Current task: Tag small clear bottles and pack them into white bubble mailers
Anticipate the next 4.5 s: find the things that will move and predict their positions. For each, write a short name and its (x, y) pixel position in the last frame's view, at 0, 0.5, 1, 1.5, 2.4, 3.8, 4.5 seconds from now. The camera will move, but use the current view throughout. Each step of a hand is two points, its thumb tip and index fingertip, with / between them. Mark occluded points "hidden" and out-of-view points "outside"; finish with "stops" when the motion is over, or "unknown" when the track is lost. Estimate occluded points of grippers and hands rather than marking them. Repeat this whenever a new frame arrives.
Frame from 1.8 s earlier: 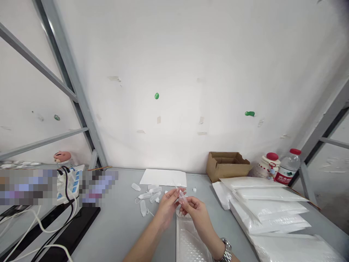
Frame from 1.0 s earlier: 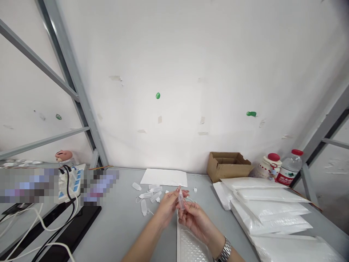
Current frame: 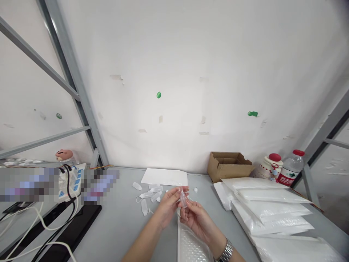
right hand: (186, 199)/(181, 206) (186, 198)/(182, 206) (186, 197)/(183, 205) (183, 202)/(186, 201) (186, 201)/(183, 200) (184, 203)/(182, 203) (185, 199)/(183, 203)

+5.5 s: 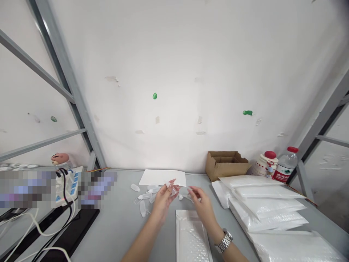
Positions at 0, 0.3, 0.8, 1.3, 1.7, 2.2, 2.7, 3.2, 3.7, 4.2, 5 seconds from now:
small clear bottle with tag string: (172, 188) (170, 189) (181, 193) (184, 197) (185, 199) stops
small white cap: (193, 189) (193, 189) (189, 192) (190, 191) (189, 195) (189, 199) stops
left hand: (173, 184)/(175, 179) (174, 185)/(174, 182) (186, 195)/(183, 186) (189, 198)/(188, 195) (191, 201)/(190, 203) (191, 206)/(189, 206) (190, 205)/(190, 206) (188, 204)/(189, 205) (190, 202)/(188, 205) (186, 204)/(190, 195) (183, 203)/(186, 188)
right hand: (191, 190)/(188, 187) (194, 189)/(193, 187) (190, 188)/(188, 191) (189, 190)/(188, 192) (189, 195)/(189, 196) (188, 199)/(190, 201) (190, 198)/(190, 200) (189, 195)/(190, 201) stops

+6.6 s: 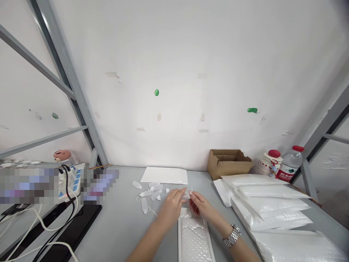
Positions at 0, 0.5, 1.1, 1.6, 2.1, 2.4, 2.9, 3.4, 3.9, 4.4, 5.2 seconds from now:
small clear bottle with tag string: (185, 196) (183, 192) (186, 195) (189, 200) (190, 202) (190, 201) (190, 201) (188, 197) (191, 203) stops
small white cap: (189, 194) (185, 187) (189, 190) (191, 195) (193, 197) (193, 196) (193, 197) (191, 192) (194, 197) (194, 197) (192, 194)
left hand: (182, 199)/(188, 190) (185, 189)/(187, 192) (190, 193)/(191, 196) (192, 197)/(194, 201) (194, 199)/(194, 205) (193, 199)/(195, 204) (194, 199)/(194, 203) (191, 196)/(192, 198) (195, 199)/(196, 205) (195, 201)/(195, 206) (191, 197)/(194, 204)
right hand: (190, 192)/(191, 203) (202, 183)/(198, 181) (199, 185)/(197, 185) (201, 185)/(198, 187) (201, 186)/(199, 187) (199, 186)/(200, 188) (200, 186)/(198, 187) (201, 185)/(199, 188) (198, 187)/(196, 189) (198, 188)/(196, 189) (197, 188)/(195, 184)

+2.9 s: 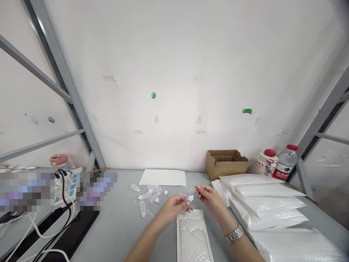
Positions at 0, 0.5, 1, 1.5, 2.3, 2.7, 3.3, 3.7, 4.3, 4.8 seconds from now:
right hand: (198, 187)/(196, 188) (199, 186)/(197, 189) (196, 188)/(193, 190) (196, 189)/(194, 190) (194, 189)/(193, 185) (195, 188)/(193, 186) (194, 190)/(190, 186) stops

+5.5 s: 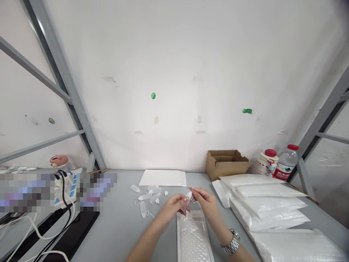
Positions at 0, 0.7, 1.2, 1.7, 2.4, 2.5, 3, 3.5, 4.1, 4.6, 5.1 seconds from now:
small clear bottle with tag string: (186, 202) (186, 202) (186, 201) (186, 202) (186, 202) (186, 202) (183, 196) (198, 190) (195, 187) stops
small clear bottle with white cap: (145, 197) (145, 197) (145, 197) (145, 197) (145, 197) (145, 197) (145, 197) hidden hidden hidden (152, 190)
left hand: (188, 196)/(191, 203) (188, 197)/(190, 203) (188, 196)/(190, 204) (189, 196)/(190, 204) (189, 197)/(190, 204) (189, 197)/(189, 204) (189, 204)/(183, 194) (163, 185)/(163, 187) (157, 184)/(158, 185) (144, 201)/(144, 196) (155, 188)/(154, 189)
right hand: (193, 190)/(189, 189) (193, 190)/(189, 188) (193, 190)/(188, 187) (194, 192)/(188, 189) (194, 195)/(187, 196) (194, 196)/(187, 197) (188, 194)/(186, 190) (198, 188)/(199, 176) (197, 190)/(198, 180) (197, 208)/(186, 205) (187, 199)/(183, 195)

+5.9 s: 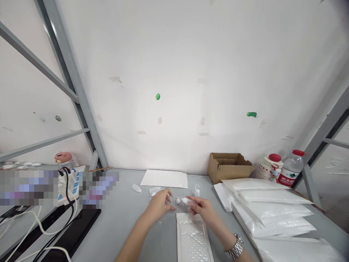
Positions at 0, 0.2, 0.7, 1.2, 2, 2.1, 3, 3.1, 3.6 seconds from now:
white bubble mailer: (194, 241) (194, 242) (193, 239) (190, 239) (191, 236) (192, 236) (193, 235) (194, 235) (182, 235)
left hand: (175, 209)/(173, 199) (179, 215)/(174, 211) (180, 207)/(176, 207) (181, 199)/(175, 199) (183, 199)/(180, 203) (183, 198)/(180, 203) (182, 198)/(178, 200) (182, 198)/(178, 200) (180, 194)/(177, 194)
right hand: (187, 202)/(185, 199) (192, 198)/(189, 199) (188, 201)/(185, 196) (186, 208)/(184, 205) (187, 202)/(188, 199) (187, 201)/(188, 200) (189, 200)/(190, 199) (189, 200)/(190, 200) (190, 200)/(193, 203)

